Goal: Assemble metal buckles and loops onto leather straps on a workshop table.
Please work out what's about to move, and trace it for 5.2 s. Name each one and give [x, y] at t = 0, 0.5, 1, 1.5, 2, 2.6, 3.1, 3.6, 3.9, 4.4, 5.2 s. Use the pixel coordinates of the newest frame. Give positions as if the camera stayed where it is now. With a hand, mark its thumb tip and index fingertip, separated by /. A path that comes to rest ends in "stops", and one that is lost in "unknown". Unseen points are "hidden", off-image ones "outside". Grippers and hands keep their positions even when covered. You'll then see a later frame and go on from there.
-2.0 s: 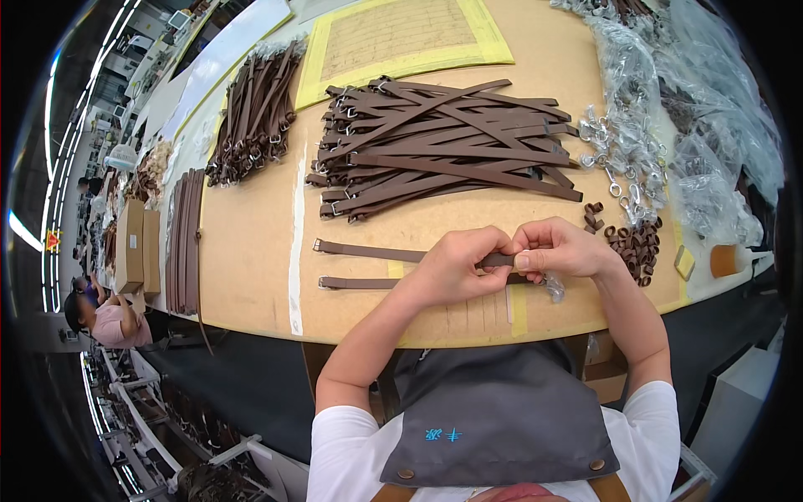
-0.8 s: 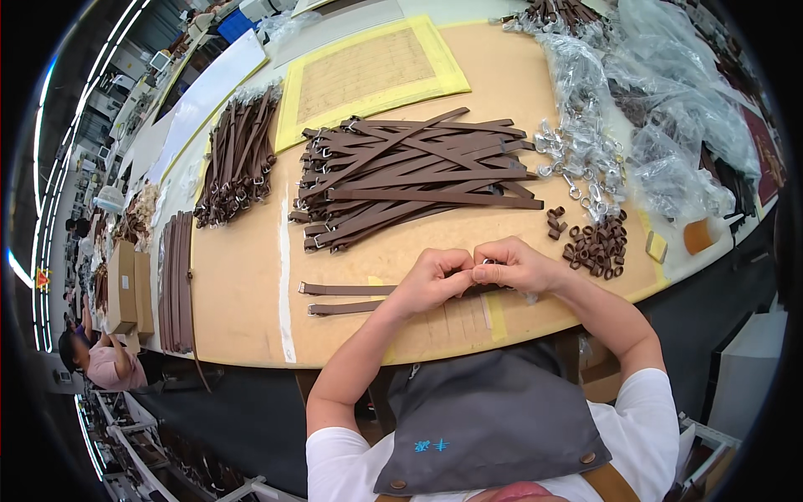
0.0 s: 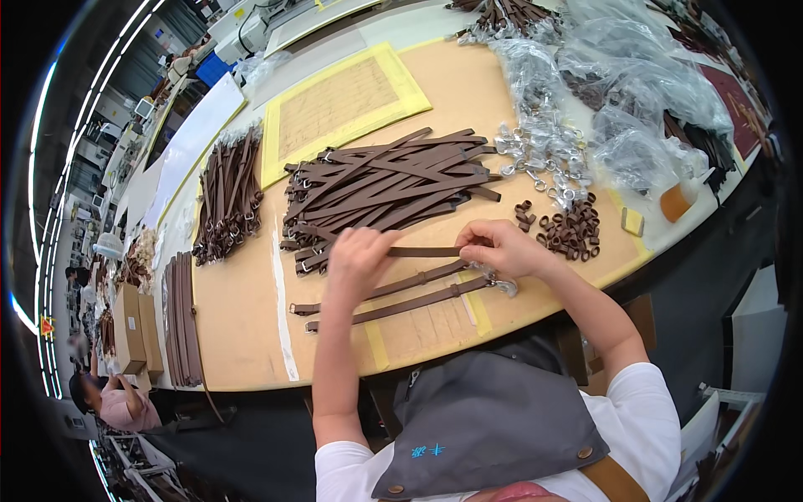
brown leather strap: [399, 251] [366, 272] [376, 268] [374, 274] [374, 276] [376, 280] [368, 273] [367, 284] [366, 278] [366, 279] [364, 287]
silver metal snap hook: hidden hidden hidden hidden hidden [519, 176] [471, 227] [453, 238] [450, 248] [449, 248] [444, 254]
left hand: [391, 252]/[390, 237] [428, 272]/[423, 250] [451, 254]/[447, 238] [452, 253]/[447, 239] [453, 261]/[448, 242] [447, 257]/[449, 240] [445, 254]/[439, 238] [441, 252]/[437, 239] [441, 257]/[439, 244] [441, 263]/[441, 249] [441, 263]/[433, 253]
right hand: [462, 256]/[460, 251] [445, 253]/[445, 249] [542, 218]/[545, 211] [491, 238]/[482, 219] [480, 241]/[472, 235] [524, 187]/[528, 172] [470, 219]/[469, 225] [465, 238]/[462, 229] [468, 237]/[459, 230] [445, 254]/[446, 254] [443, 253]/[453, 254]

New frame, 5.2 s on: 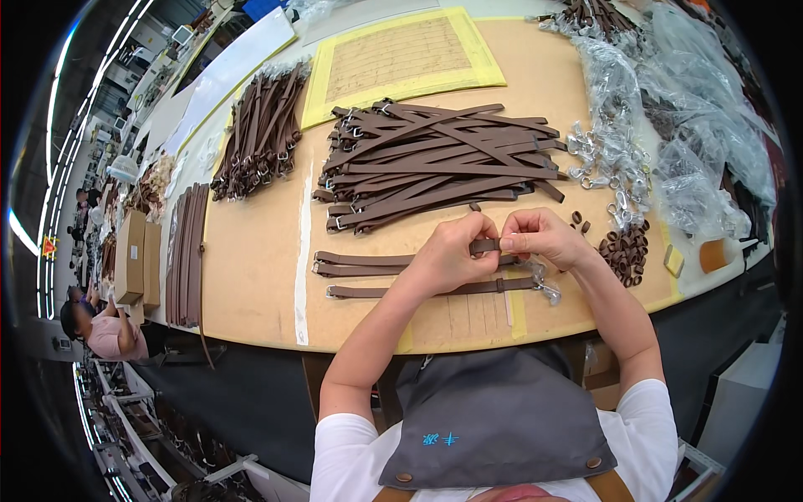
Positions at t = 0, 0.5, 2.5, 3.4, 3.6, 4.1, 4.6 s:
brown leather strap: [395, 270] [395, 270] [395, 270] [395, 270] [430, 271] [424, 268] [243, 250]
brown leather strap: [452, 290] [452, 290] [452, 290] [452, 290] [437, 286] [426, 272] [242, 255]
brown leather strap: [406, 260] [406, 259] [429, 315] [458, 302] [439, 289] [417, 281] [239, 251]
left hand: [494, 253]/[489, 240] [496, 256]/[493, 240] outside [417, 488]/[425, 457] [417, 296]/[408, 244] [389, 274]/[390, 263] [246, 275]/[240, 264]
right hand: [502, 244]/[509, 246] [501, 248]/[509, 248] [510, 257]/[519, 272] [515, 246]/[525, 243] [523, 286]/[515, 247] [499, 268]/[501, 249] [330, 244]/[315, 218]

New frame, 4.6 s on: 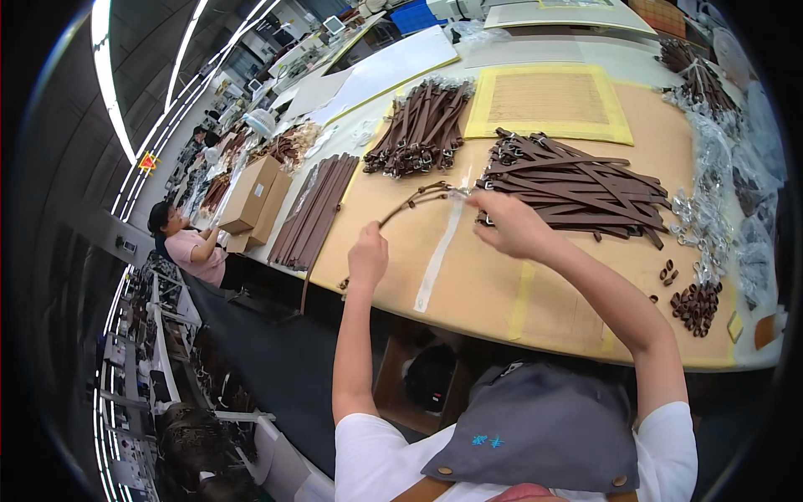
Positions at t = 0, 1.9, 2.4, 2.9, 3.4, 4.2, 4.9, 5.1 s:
brown leather strap: [386, 218] [428, 224] [392, 244] [390, 246] [406, 226] stops
brown leather strap: [386, 221] [422, 216] [389, 251] [392, 255] [401, 232] stops
brown leather strap: [389, 215] [431, 219] [424, 209] [413, 213] stops
brown leather strap: hidden hidden hidden [546, 167] [540, 280] stops
left hand: [384, 238]/[381, 228] [428, 235]/[421, 224] [423, 213]/[420, 211] [415, 219]/[410, 212] [531, 288]/[549, 263] [592, 298]/[601, 283] [601, 285]/[608, 270] [599, 290]/[607, 275]
right hand: [483, 229]/[477, 205] [526, 278]/[523, 275] [598, 160]/[590, 149] [594, 165]/[594, 156] [572, 308]/[565, 301] [649, 300]/[653, 292] [640, 274]/[630, 267] [629, 282]/[621, 274]

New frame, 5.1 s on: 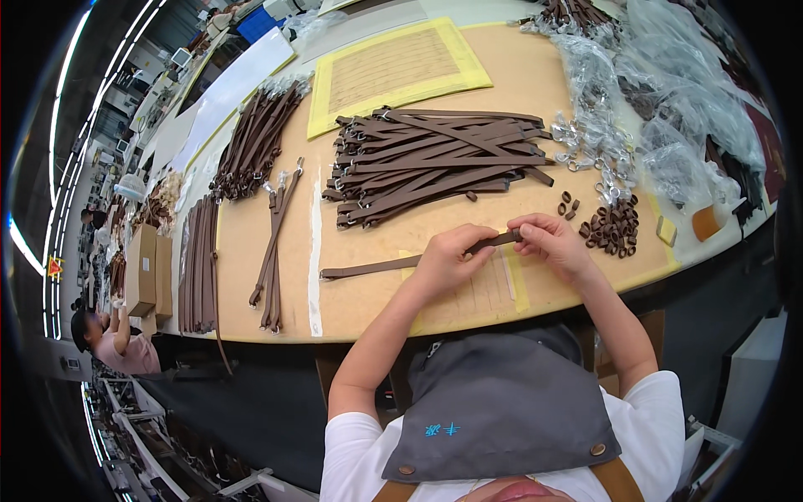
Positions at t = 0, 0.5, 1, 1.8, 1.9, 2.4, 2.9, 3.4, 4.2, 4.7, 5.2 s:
brown leather strap: [417, 260] [419, 260] [415, 253] [404, 248] [405, 247] [410, 243] [409, 248] [409, 248] [414, 252] [428, 239] [271, 233]
silver metal snap hook: hidden hidden [569, 174] [493, 218] [494, 221] [495, 230] [490, 233] [492, 233] hidden hidden [292, 164]
left hand: [491, 251]/[494, 232] [492, 254]/[491, 238] [482, 239]/[487, 219] [486, 231]/[485, 216] [486, 232]/[485, 220] [491, 244]/[491, 231] [488, 248]/[482, 235] [487, 250]/[484, 237] [488, 256]/[485, 242] [430, 254]/[424, 241] [277, 239]/[268, 240]
right hand: [522, 231]/[511, 225] [549, 194]/[547, 194] [578, 179]/[583, 175] [508, 212]/[502, 208] [512, 213]/[504, 209] [492, 241]/[492, 241] [495, 237]/[498, 242] [493, 243]/[499, 245] [492, 245]/[501, 257] [494, 235]/[506, 240] [513, 170]/[518, 159]

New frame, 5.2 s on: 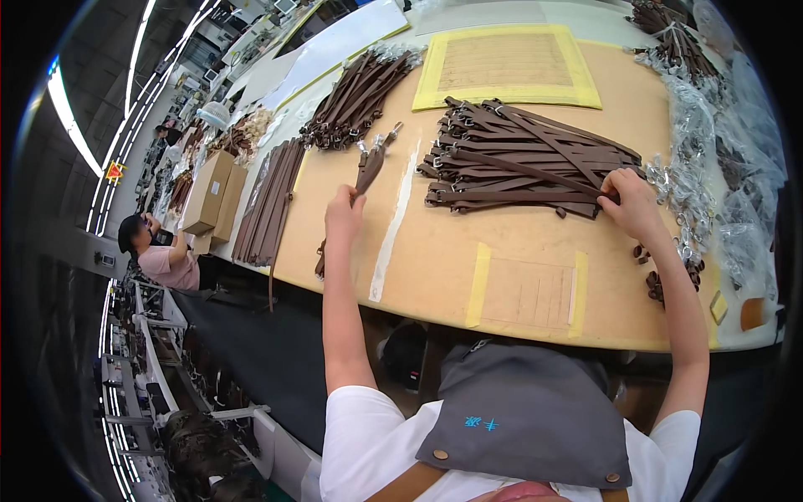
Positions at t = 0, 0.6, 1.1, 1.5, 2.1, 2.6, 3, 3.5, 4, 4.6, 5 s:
brown leather strap: [359, 191] [355, 211] stops
brown leather strap: [533, 173] [547, 193] [545, 188] [522, 146] [506, 199] [491, 241] [522, 225] [491, 229] [497, 242] [497, 236] [493, 233]
small brown leather loop: hidden hidden hidden hidden hidden [591, 214] [602, 225] [593, 231] hidden hidden hidden
silver metal snap hook: hidden hidden hidden hidden hidden hidden hidden hidden [653, 200] [618, 230] [594, 243]
left hand: [361, 198]/[352, 195] [540, 201]/[557, 179] [539, 177]/[562, 165] [514, 140]/[535, 125] [470, 138]/[452, 130] [529, 248]/[541, 243] [551, 234]/[555, 218] [559, 238]/[564, 222] [572, 257]/[575, 239] [568, 242]/[574, 225] [561, 245]/[571, 228]
right hand: [605, 199]/[612, 191] [588, 215]/[592, 211] [572, 217]/[589, 184] [560, 197]/[563, 185] [568, 180]/[572, 192] [599, 208]/[587, 202] [615, 224]/[603, 209] [597, 234]/[590, 220] [658, 210]/[657, 200] [623, 229]/[622, 216] [603, 231]/[599, 227]

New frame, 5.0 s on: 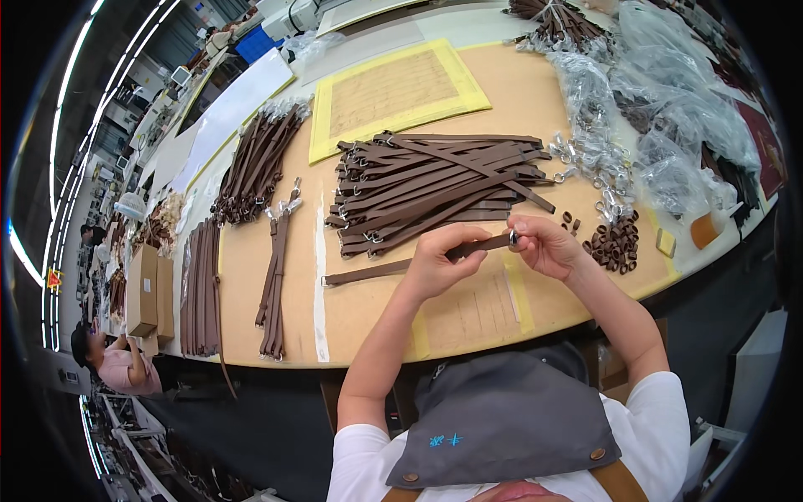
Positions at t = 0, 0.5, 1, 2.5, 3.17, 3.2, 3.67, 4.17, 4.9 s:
brown leather strap: [412, 264] [409, 258] [414, 251] [420, 258] [419, 267] [419, 268] [443, 285] stops
brown leather strap: hidden hidden hidden hidden hidden hidden [443, 209] [422, 243] [427, 251]
silver metal snap hook: [514, 238] [494, 249] [498, 257] [510, 258] [494, 263] [494, 263] [533, 278] stops
left hand: [482, 253]/[486, 234] [483, 261]/[483, 246] [492, 269]/[494, 254] [493, 272]/[489, 259] [492, 277]/[494, 259] [492, 277]/[495, 258] [492, 267]/[495, 242] [490, 246]/[491, 229] [499, 252]/[490, 239]
right hand: [520, 224]/[514, 222] [515, 241]/[505, 237] [492, 263]/[497, 264] [496, 265]/[499, 266] [495, 262]/[496, 277] [494, 262]/[495, 277] [509, 179]/[511, 171] [555, 212]/[563, 206] [529, 244]/[528, 234]

